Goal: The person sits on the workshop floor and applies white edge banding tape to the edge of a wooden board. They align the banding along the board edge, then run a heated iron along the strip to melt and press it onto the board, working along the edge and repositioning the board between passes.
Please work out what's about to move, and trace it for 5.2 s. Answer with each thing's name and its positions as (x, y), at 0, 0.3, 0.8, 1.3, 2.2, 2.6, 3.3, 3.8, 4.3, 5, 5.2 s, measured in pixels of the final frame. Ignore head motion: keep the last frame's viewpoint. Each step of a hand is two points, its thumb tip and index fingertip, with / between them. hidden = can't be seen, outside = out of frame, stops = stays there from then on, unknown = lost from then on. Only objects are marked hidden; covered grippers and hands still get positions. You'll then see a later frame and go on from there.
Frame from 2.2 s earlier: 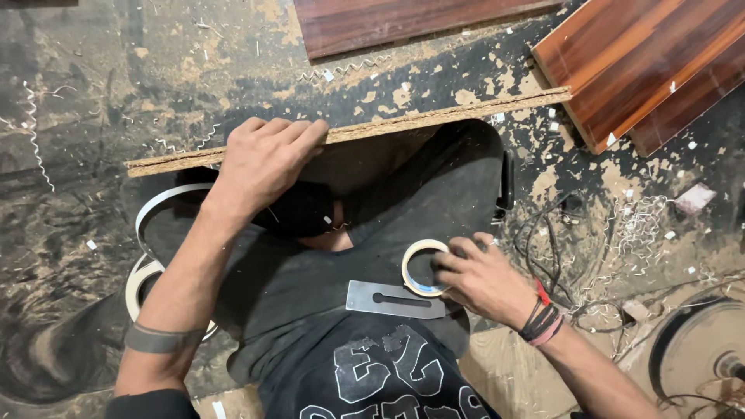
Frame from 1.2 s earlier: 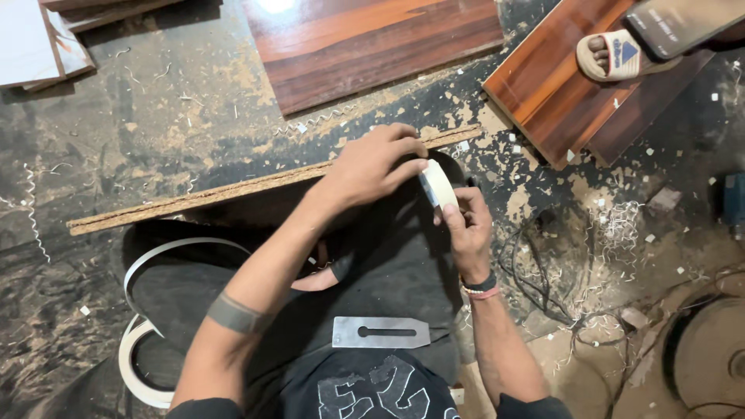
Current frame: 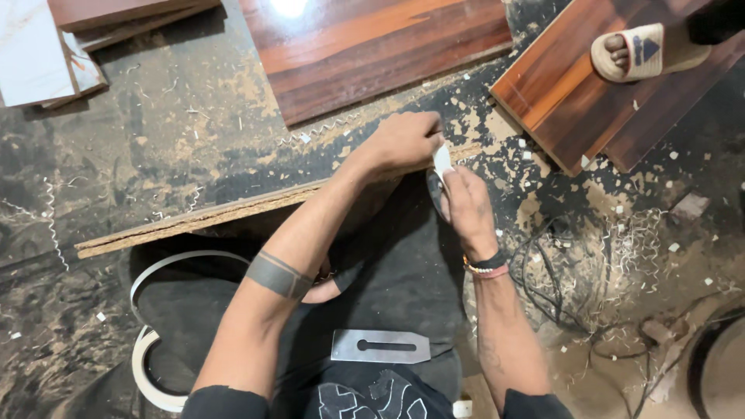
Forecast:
laminated particle board: (279, 200) (286, 199) (268, 193) (283, 188) (298, 202) (251, 232) (256, 246) (227, 275) (212, 284) (233, 255) (217, 251)
masking tape roll: (440, 177) (443, 180) (438, 172) (440, 184) (416, 211) (366, 257) (236, 291) (196, 319) (120, 350) (113, 330) (103, 320)
left hand: (440, 140)/(433, 135) (443, 143)/(435, 138) (419, 162)/(435, 138) (447, 157)/(437, 138) (458, 161)/(451, 152) (385, 195)/(384, 181) (214, 266)/(209, 248) (178, 321)/(167, 296) (98, 291)/(94, 279) (117, 260)/(125, 252) (104, 250)/(114, 242)
right hand: (448, 167)/(440, 187) (451, 164)/(446, 187) (447, 160)/(435, 177) (451, 153)/(442, 173) (439, 180)/(436, 193) (383, 234)/(371, 240) (237, 310)/(237, 288) (196, 328)/(195, 314) (115, 318)/(125, 336) (110, 292)/(124, 315) (101, 281)/(113, 306)

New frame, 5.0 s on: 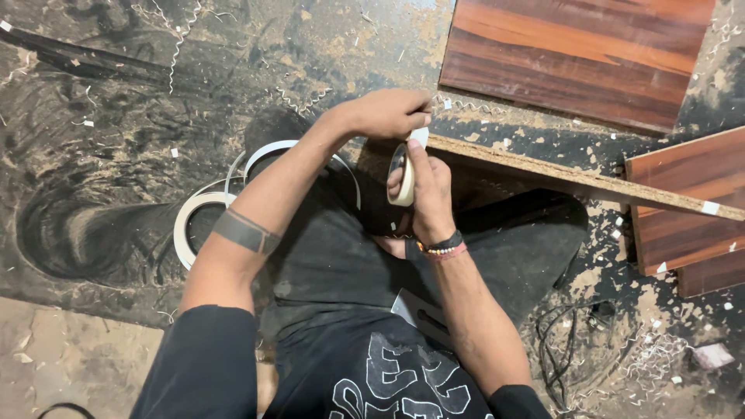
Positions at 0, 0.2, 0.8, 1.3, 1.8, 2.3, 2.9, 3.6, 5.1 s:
laminated particle board: (556, 177) (555, 167) (560, 168) (564, 164) (578, 178) (588, 169) (594, 177) (586, 185) (497, 164)
masking tape roll: (402, 176) (402, 166) (404, 167) (404, 163) (399, 172) (402, 173) (480, 220) (531, 289) (531, 289)
white edge banding strip: (270, 148) (270, 148) (270, 148) (270, 148) (270, 148) (270, 148) (270, 148) (364, 163) (502, 152)
left hand: (436, 120)/(428, 115) (443, 106)/(434, 102) (409, 127)/(427, 113) (403, 129)/(429, 114) (436, 146)/(436, 129) (442, 141)/(438, 125) (444, 151)/(448, 127) (357, 169)/(359, 152) (349, 112)/(355, 95)
right hand: (416, 143)/(401, 168) (417, 130)/(399, 155) (421, 132)/(403, 162) (432, 135)/(408, 152) (436, 146)/(408, 172) (441, 145)/(428, 158) (486, 229)/(491, 221) (590, 211)/(617, 183) (681, 213)/(687, 202)

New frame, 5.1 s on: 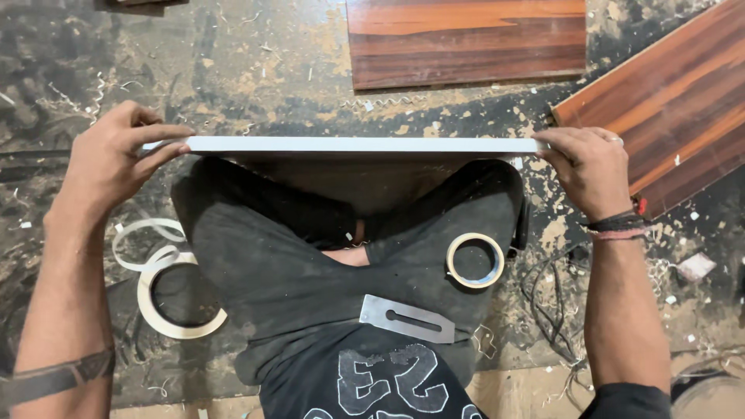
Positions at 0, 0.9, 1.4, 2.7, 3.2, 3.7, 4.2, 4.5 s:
laminated particle board: (347, 157) (388, 161) (411, 154) (357, 158) (350, 163) (344, 157) (334, 159) (351, 156)
white edge banding strip: (347, 144) (383, 148) (401, 144) (355, 144) (345, 148) (338, 143) (338, 138) (357, 138)
metal iron with black handle: (520, 227) (520, 227) (531, 229) (591, 150) (556, 146) (565, 144) (401, 137) (463, 135)
left hand: (183, 150)/(185, 132) (544, 159)/(547, 155) (554, 153)/(553, 147) (530, 152)/(529, 147) (471, 158)/(470, 150) (460, 152)/(455, 146) (317, 147)/(310, 138) (322, 147)/(315, 130)
right hand: (539, 152)/(540, 140) (578, 158)/(583, 137) (549, 199)/(548, 201) (643, 107)/(639, 110) (595, 104)/(595, 102) (597, 105)/(605, 106) (379, 105)/(387, 95) (467, 110)/(470, 96)

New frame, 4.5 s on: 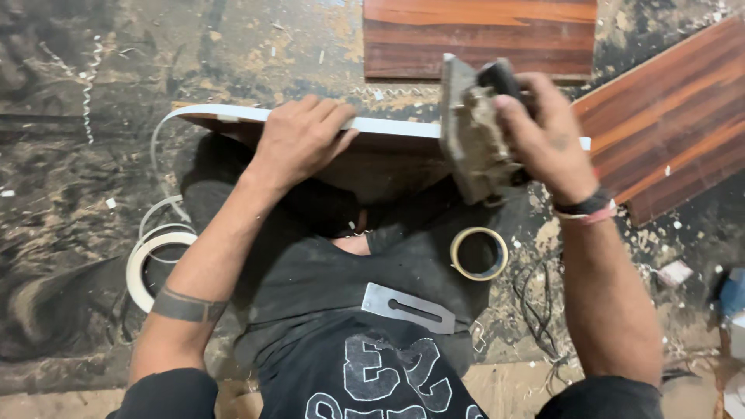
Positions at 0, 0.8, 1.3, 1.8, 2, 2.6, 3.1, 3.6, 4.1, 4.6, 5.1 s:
laminated particle board: (382, 142) (386, 145) (321, 146) (351, 139) (353, 141) (328, 141) (380, 145) (418, 154) (435, 150) (415, 148) (420, 143)
white edge banding strip: (382, 126) (382, 129) (310, 128) (350, 126) (353, 126) (321, 126) (380, 132) (420, 144) (438, 140) (431, 138) (411, 134)
metal iron with black handle: (483, 130) (475, 128) (366, 128) (580, 137) (588, 138) (369, 133) (569, 136) (564, 215) (538, 227) stops
left hand: (353, 131)/(349, 113) (353, 135)/(348, 117) (295, 133)/(286, 117) (307, 131)/(297, 113) (305, 131)/(298, 114) (306, 134)/(298, 115) (325, 135)/(319, 120) (405, 156)/(403, 137) (422, 148)/(421, 133) (405, 147)/(405, 132) (410, 142)/(411, 126)
right hand: (503, 104)/(505, 91) (491, 95)/(497, 86) (352, 91)/(357, 77) (612, 110)/(612, 102) (622, 108)/(623, 100) (360, 102)/(368, 84) (598, 110)/(602, 97) (575, 195)/(579, 190) (624, 165)/(609, 164) (743, 154)/(744, 157) (612, 147)/(608, 153)

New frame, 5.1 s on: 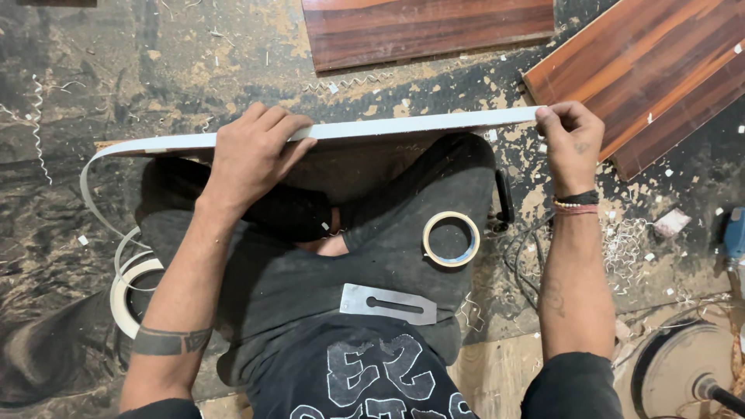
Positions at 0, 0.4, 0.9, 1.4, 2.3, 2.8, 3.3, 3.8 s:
laminated particle board: (321, 141) (321, 141) (322, 141) (310, 139) (300, 138) (279, 129) (302, 134) (291, 132)
white edge banding strip: (321, 130) (321, 131) (321, 131) (307, 126) (297, 123) (276, 117) (190, 131) (289, 118)
left hand: (310, 142)/(306, 124) (312, 141)/(306, 125) (312, 141)/(305, 124) (299, 136)/(291, 118) (286, 137)/(276, 112) (349, 126)/(348, 76) (278, 143)/(263, 109) (286, 136)/(262, 110)
right hand: (544, 110)/(542, 117) (544, 111)/(541, 118) (550, 112)/(548, 122) (497, 48)/(473, 76) (476, 74)/(473, 46) (458, 73)/(456, 50) (269, 127)/(254, 71) (475, 77)/(478, 39)

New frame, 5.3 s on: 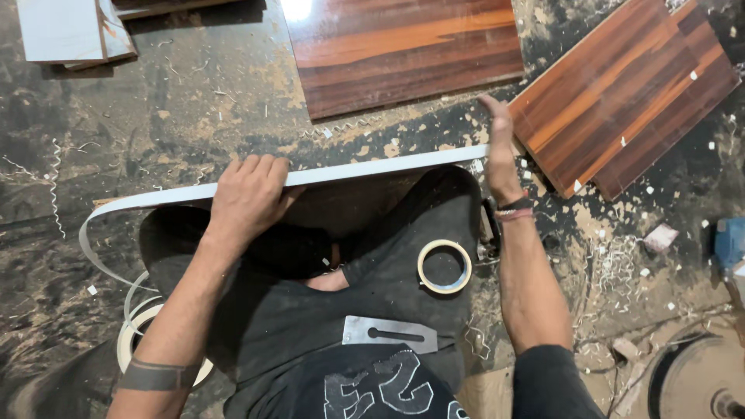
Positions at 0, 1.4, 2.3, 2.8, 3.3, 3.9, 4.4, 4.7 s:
laminated particle board: (303, 189) (311, 186) (301, 185) (303, 196) (341, 185) (463, 168) (457, 161) (433, 168)
white edge banding strip: (298, 178) (308, 177) (296, 177) (296, 186) (323, 177) (452, 166) (446, 158) (421, 163)
metal iron with black handle: (489, 227) (489, 227) (489, 227) (489, 227) (489, 227) (489, 227) (492, 229) (511, 237)
left hand: (300, 189)/(278, 177) (309, 185)/(287, 176) (297, 189)/(275, 177) (251, 205)/(236, 186) (206, 206)/(200, 186) (334, 200)/(322, 182) (319, 189)/(313, 178) (304, 195)/(296, 183)
right hand: (493, 122)/(479, 98) (532, 92)/(518, 98) (382, 148)/(389, 125) (364, 182)/(367, 156) (375, 176)/(375, 159) (527, 160)/(549, 135) (489, 207)/(492, 211) (517, 202)/(514, 208)

